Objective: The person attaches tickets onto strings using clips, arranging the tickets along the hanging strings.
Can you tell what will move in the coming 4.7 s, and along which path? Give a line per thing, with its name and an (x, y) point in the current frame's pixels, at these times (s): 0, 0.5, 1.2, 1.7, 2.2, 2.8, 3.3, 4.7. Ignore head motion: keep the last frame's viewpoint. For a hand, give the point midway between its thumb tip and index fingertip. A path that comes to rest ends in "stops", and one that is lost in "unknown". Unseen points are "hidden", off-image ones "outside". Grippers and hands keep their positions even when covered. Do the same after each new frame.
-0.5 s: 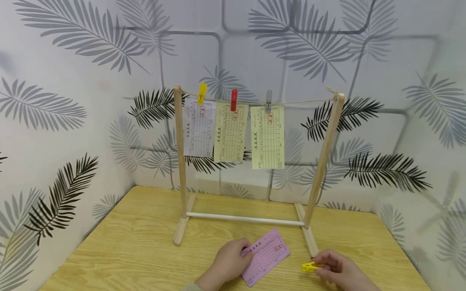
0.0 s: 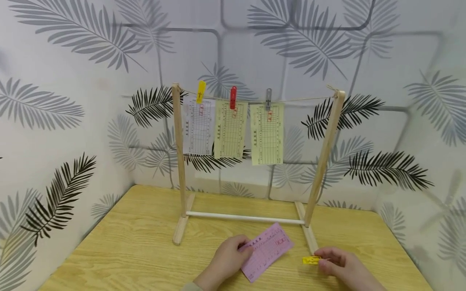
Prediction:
pink paper ticket: (266, 252) (268, 244) (277, 215) (285, 184) (289, 167) (295, 154) (298, 149) (304, 140)
yellow plastic clip: (312, 260) (317, 247) (334, 203) (338, 161) (338, 125) (328, 95) (326, 84) (317, 90)
left hand: (253, 241) (256, 235) (263, 208) (272, 186) (276, 171) (282, 160) (285, 156) (292, 147)
right hand: (311, 247) (316, 235) (332, 194) (338, 153) (337, 118) (325, 88) (321, 78) (315, 84)

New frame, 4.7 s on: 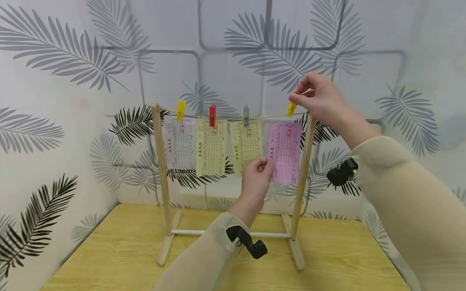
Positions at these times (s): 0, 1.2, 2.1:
yellow plastic clip: (293, 105) (290, 115) (289, 116)
right hand: (290, 100) (286, 107) (286, 109)

